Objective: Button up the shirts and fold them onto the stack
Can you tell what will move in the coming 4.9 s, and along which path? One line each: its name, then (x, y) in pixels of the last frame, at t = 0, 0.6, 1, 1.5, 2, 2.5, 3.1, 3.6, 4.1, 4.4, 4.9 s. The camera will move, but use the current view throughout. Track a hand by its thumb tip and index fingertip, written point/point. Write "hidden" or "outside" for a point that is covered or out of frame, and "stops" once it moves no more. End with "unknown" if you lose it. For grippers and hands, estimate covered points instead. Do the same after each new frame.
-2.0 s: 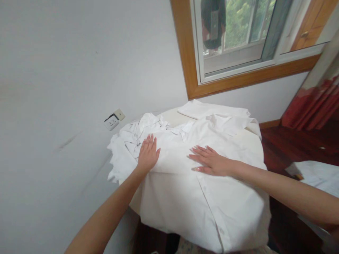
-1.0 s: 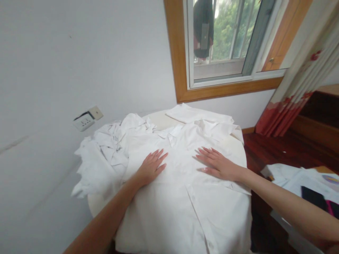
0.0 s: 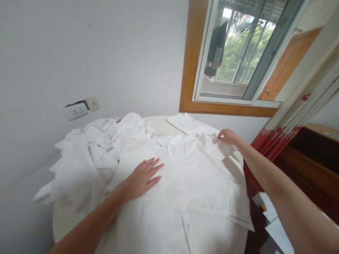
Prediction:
white button-up shirt: (177, 196) (176, 199) (174, 202) (178, 202) (173, 216) (169, 219) (173, 205) stops
left hand: (159, 178)/(163, 166) (159, 179)/(164, 166) (159, 179)/(163, 166) (159, 179)/(163, 166) (150, 166)/(154, 157) (137, 161)/(144, 157) (164, 188)/(167, 183) (154, 178)/(152, 179) (159, 181)/(158, 182) (142, 179)/(136, 185) (155, 178)/(154, 175)
right hand: (220, 137)/(219, 138) (193, 136)/(192, 136) (178, 153)/(178, 150) (214, 158)/(216, 161) (187, 167)/(187, 170) (166, 162)/(164, 162) (191, 138)/(196, 137) (199, 134)/(200, 138) (198, 135)/(201, 136) stops

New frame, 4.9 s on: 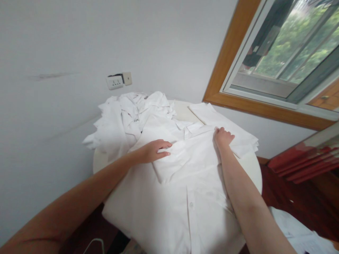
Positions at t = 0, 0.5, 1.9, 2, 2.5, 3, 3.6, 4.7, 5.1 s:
left hand: (169, 153)/(169, 151) (134, 159)/(129, 167) (152, 154)/(146, 156) (151, 154)/(145, 156) (168, 173)/(178, 163) (188, 164)/(195, 153) (184, 183)/(194, 171) (194, 164)/(199, 155) (194, 163)/(199, 155)
right hand: (218, 130)/(221, 132) (219, 130)/(220, 133) (223, 128)/(222, 131) (223, 127)/(223, 130) (210, 127)/(211, 124) (205, 131)/(206, 127) (204, 131)/(205, 128) (201, 129)/(201, 124) (207, 143)/(205, 137)

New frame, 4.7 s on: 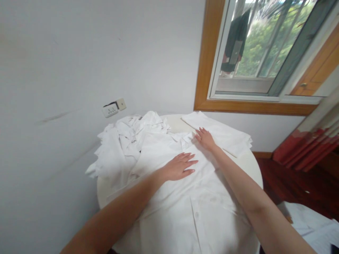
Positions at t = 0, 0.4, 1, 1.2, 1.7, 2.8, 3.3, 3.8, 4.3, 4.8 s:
white button-up shirt: (185, 194) (186, 194) (185, 189) (181, 186) (181, 183) (192, 191) (195, 197) (192, 198) (192, 194) (193, 198)
left hand: (194, 171)/(198, 162) (194, 171)/(198, 161) (168, 134)/(171, 133) (164, 131)/(164, 131) (167, 136)/(163, 135) (160, 170)/(167, 167) (155, 179)/(167, 175) (178, 153)/(184, 150) (172, 158)/(171, 149) (157, 149)/(154, 148)
right hand: (195, 137)/(195, 131) (203, 148)/(201, 143) (210, 134)/(210, 129) (204, 133)/(203, 132) (200, 133)/(201, 132) (222, 164)/(215, 160) (226, 169)/(217, 166) (208, 155)/(199, 151) (205, 149)/(204, 142) (218, 142)/(219, 139)

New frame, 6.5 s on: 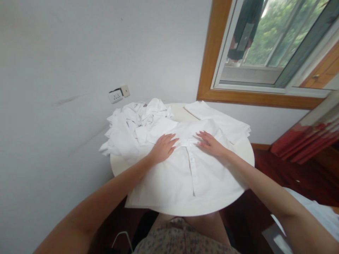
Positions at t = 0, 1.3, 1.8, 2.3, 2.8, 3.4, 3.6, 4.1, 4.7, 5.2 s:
white button-up shirt: (186, 161) (190, 153) (186, 131) (186, 133) (190, 133) (182, 135) (181, 135) (179, 135) (189, 134) (185, 134)
left hand: (175, 148)/(178, 141) (143, 176)/(148, 175) (154, 115)/(152, 114) (171, 126)/(175, 123) (176, 134)/(175, 127) (175, 133)/(173, 126) (174, 133)/(174, 126) (165, 126)/(168, 120) (177, 135)/(177, 130) (153, 119)/(148, 113)
right hand: (199, 144)/(197, 136) (244, 176)/(237, 175) (219, 117)/(217, 117) (207, 123)/(208, 122) (208, 116)/(212, 116) (185, 129)/(185, 126) (182, 133)/(182, 126) (182, 132)/(183, 126) (203, 127)/(203, 122) (214, 122)/(219, 126)

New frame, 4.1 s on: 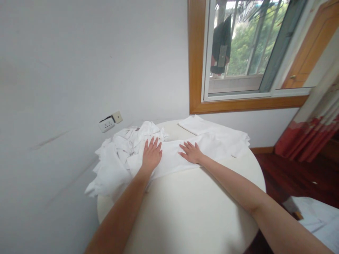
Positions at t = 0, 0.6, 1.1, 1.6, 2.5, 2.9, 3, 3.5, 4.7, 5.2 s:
white button-up shirt: (177, 157) (187, 154) (182, 156) (182, 156) (184, 151) (218, 159) (240, 158) (226, 111) hidden (214, 134)
crumpled white shirt: (112, 168) (112, 168) (112, 168) (112, 168) (112, 168) (112, 168) (112, 168) (112, 168) (119, 163) (123, 169)
left hand: (161, 150)/(163, 142) (175, 158)/(175, 151) (147, 145)/(141, 140) (147, 153)/(138, 154) (148, 144)/(144, 144) (158, 146)/(158, 148) (170, 153)/(172, 158) (178, 99)/(174, 94) (151, 144)/(147, 135) (129, 148)/(117, 145)
right hand: (179, 153)/(180, 145) (201, 143)/(201, 137) (212, 136)/(218, 139) (211, 139)/(215, 140) (212, 128)/(211, 130) (250, 130)/(247, 134) (274, 130)/(272, 135) (261, 107)/(257, 110) unknown

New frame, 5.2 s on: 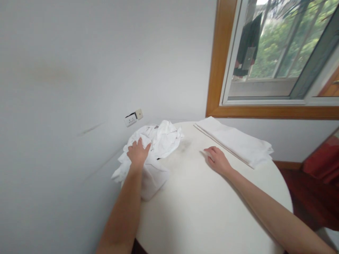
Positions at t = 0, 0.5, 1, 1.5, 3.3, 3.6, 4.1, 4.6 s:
crumpled white shirt: (142, 161) (149, 155) (176, 182) (184, 197) (208, 195) (205, 196) (204, 198) (206, 195)
left hand: (149, 143)/(139, 139) (155, 135)/(154, 132) (205, 166)/(206, 163) (189, 151)/(191, 147) (182, 144)/(181, 141) (189, 146)/(189, 132) (183, 156)/(184, 155) (183, 157)/(180, 156)
right hand: (209, 157)/(204, 151) (210, 158)/(206, 152) (212, 151)/(206, 155) (204, 165)/(205, 168) (224, 142)/(219, 141) (211, 149)/(210, 138) (210, 164)/(207, 157) (218, 159)/(213, 156)

